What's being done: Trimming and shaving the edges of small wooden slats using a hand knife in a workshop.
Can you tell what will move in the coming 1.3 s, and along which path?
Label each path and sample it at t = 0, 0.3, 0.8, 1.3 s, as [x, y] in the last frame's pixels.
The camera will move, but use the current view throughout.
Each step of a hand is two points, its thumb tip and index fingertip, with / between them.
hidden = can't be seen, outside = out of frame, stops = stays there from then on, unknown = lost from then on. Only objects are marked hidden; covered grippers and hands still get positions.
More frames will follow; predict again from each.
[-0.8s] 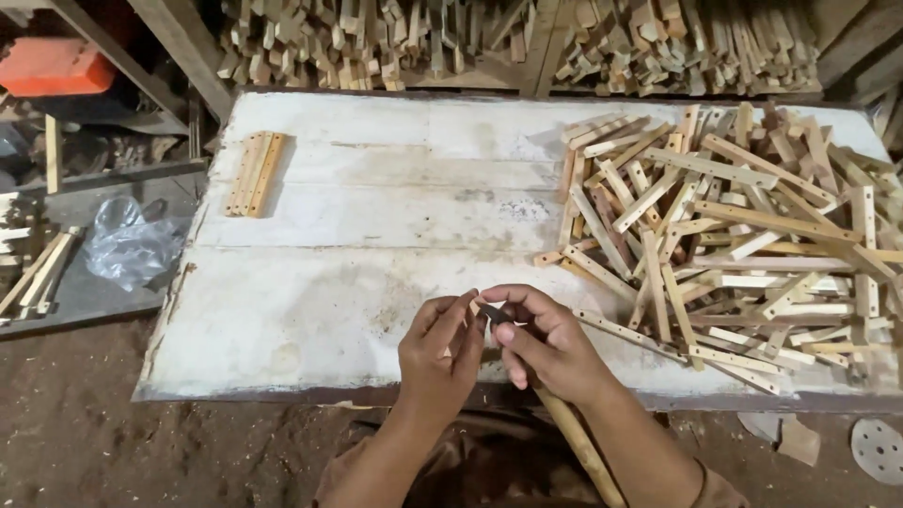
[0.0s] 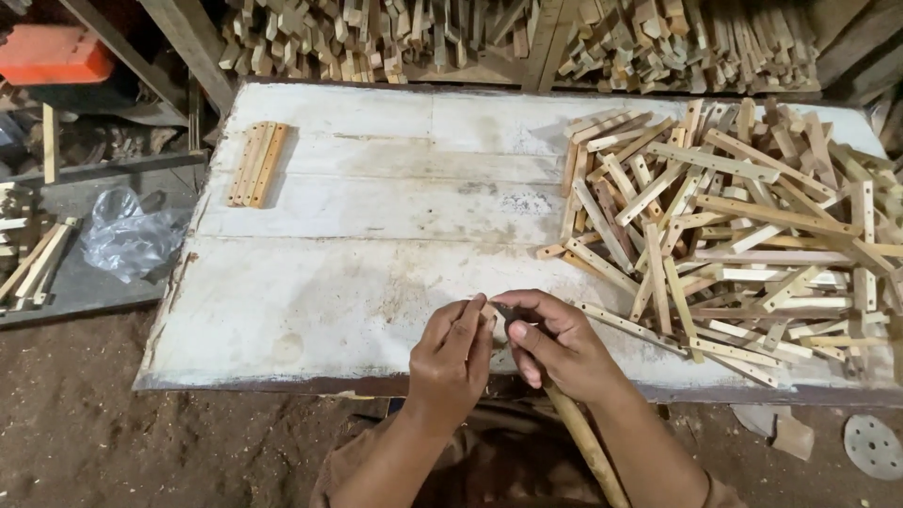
long wooden-handled knife: [564, 405] [568, 411] [583, 398] [554, 420]
small wooden slat: [484, 313] [485, 313] [499, 326] [476, 320]
left hand: [488, 323]/[482, 297] [485, 321]/[480, 296] [501, 336]/[499, 308] [482, 329]/[477, 330]
right hand: [513, 328]/[494, 302] [517, 336]/[500, 297] [540, 312]/[527, 287] [500, 353]/[479, 320]

